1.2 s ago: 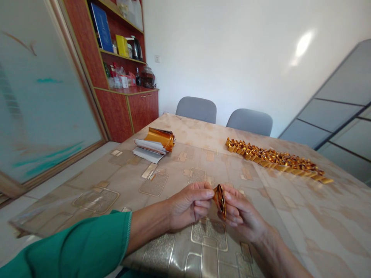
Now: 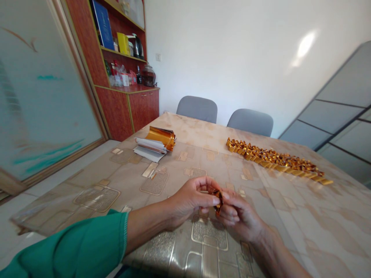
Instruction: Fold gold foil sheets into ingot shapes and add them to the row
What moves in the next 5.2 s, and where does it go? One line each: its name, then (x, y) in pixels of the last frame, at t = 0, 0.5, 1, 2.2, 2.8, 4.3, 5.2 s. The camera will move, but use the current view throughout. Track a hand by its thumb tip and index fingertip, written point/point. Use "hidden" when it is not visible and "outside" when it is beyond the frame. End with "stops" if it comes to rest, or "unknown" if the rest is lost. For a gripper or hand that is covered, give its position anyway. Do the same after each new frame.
gold foil ingot: (217, 201) (212, 199) (215, 198) (218, 204) (213, 188) (216, 193) (207, 194)
left hand: (223, 202)/(218, 192) (218, 194)/(214, 189) (219, 199)/(216, 190) (219, 195)/(216, 191) (213, 181)/(212, 180) (214, 189)/(215, 184) (212, 196)/(209, 188)
right hand: (223, 193)/(223, 203) (218, 190)/(218, 201) (220, 190)/(218, 199) (223, 193)/(216, 195) (220, 199)/(216, 193) (222, 193)/(218, 195) (215, 193)/(213, 199)

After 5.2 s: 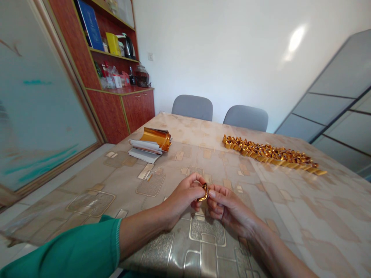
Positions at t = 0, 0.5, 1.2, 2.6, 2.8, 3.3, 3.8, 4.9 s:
gold foil ingot: (203, 192) (205, 191) (212, 182) (206, 186) (210, 181) (214, 180) (213, 181) (214, 183)
left hand: (208, 194)/(206, 186) (208, 196)/(208, 187) (211, 197)/(212, 183) (212, 196)/(217, 186) (213, 190)/(207, 180) (211, 184)/(209, 176) (207, 185)/(205, 177) (209, 186)/(209, 182)
right hand: (210, 191)/(209, 197) (213, 192)/(211, 194) (219, 184)/(220, 190) (218, 192)/(209, 188) (217, 191)/(215, 182) (213, 191)/(209, 186) (212, 191)/(209, 187) (209, 194)/(207, 189)

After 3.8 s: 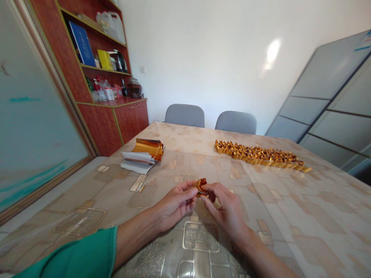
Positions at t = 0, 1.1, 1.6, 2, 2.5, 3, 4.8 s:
gold foil ingot: (201, 187) (203, 189) (211, 179) (230, 159) (230, 154) stops
left hand: (198, 191)/(196, 184) (199, 192)/(200, 188) (199, 193)/(198, 185) (199, 201)/(200, 194) (201, 207)/(201, 203) (200, 203)/(200, 201) (135, 143)/(135, 143)
right hand: (203, 198)/(200, 194) (200, 201)/(198, 195) (214, 185)/(210, 183) (231, 162)/(230, 161) (230, 156)/(231, 151) (233, 156)/(233, 158) (213, 179)/(212, 183)

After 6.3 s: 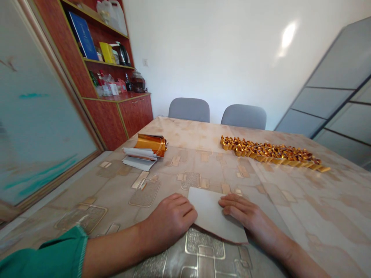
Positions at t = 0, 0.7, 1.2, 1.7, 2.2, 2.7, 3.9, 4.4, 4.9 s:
gold foil sheet with white back: (213, 214) (209, 204) (208, 205) (208, 204) (208, 204) (210, 203) (209, 202) stops
left hand: (195, 217)/(190, 222) (193, 208)/(199, 202) (191, 207)/(195, 207) (192, 206)/(197, 204) (191, 204)/(196, 203) (197, 205)/(202, 202) (192, 215)/(203, 211) (192, 220)/(202, 211) (195, 235)/(198, 216)
right hand: (229, 215)/(221, 220) (223, 203)/(228, 211) (224, 201)/(228, 208) (223, 199)/(228, 207) (224, 199)/(229, 207) (223, 199)/(225, 194) (232, 225)/(222, 222) (230, 221)/(222, 224) (228, 217)/(224, 225)

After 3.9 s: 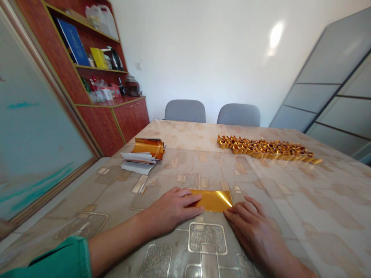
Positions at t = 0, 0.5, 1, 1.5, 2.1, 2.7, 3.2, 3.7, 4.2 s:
gold foil sheet with white back: (210, 201) (210, 200) (208, 200) (204, 197) (207, 190) (209, 211) (206, 205) (211, 209) (205, 209)
left hand: (194, 214)/(204, 210) (194, 219)/(204, 210) (197, 234)/(200, 215) (190, 209)/(190, 208) (203, 198)/(199, 202) (203, 229)/(209, 221) (203, 223)/(208, 218) (198, 215)/(199, 220) (190, 210)/(189, 212)
right hand: (233, 221)/(223, 219) (231, 217)/(223, 221) (228, 214)/(226, 222) (218, 207)/(215, 207) (218, 199)/(218, 205) (223, 223)/(220, 225) (224, 212)/(221, 219) (237, 212)/(219, 208) (207, 216)/(211, 227)

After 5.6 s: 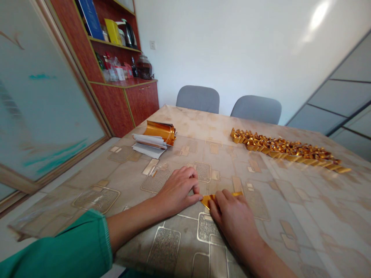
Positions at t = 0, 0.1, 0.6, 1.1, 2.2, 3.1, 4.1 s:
gold foil sheet with white back: (213, 201) (213, 201) (214, 201) (211, 201) (226, 213) (228, 217) (224, 224)
left hand: (201, 197)/(196, 195) (200, 197)/(195, 195) (200, 192)/(197, 192) (200, 216)/(210, 210) (210, 246)/(220, 219) (211, 251)/(219, 220) (206, 203)/(210, 200)
right hand: (213, 200)/(215, 206) (213, 199)/(215, 206) (217, 201)/(215, 204) (216, 202)/(214, 202) (245, 220)/(239, 220) (204, 187)/(199, 184) (208, 184)/(209, 185)

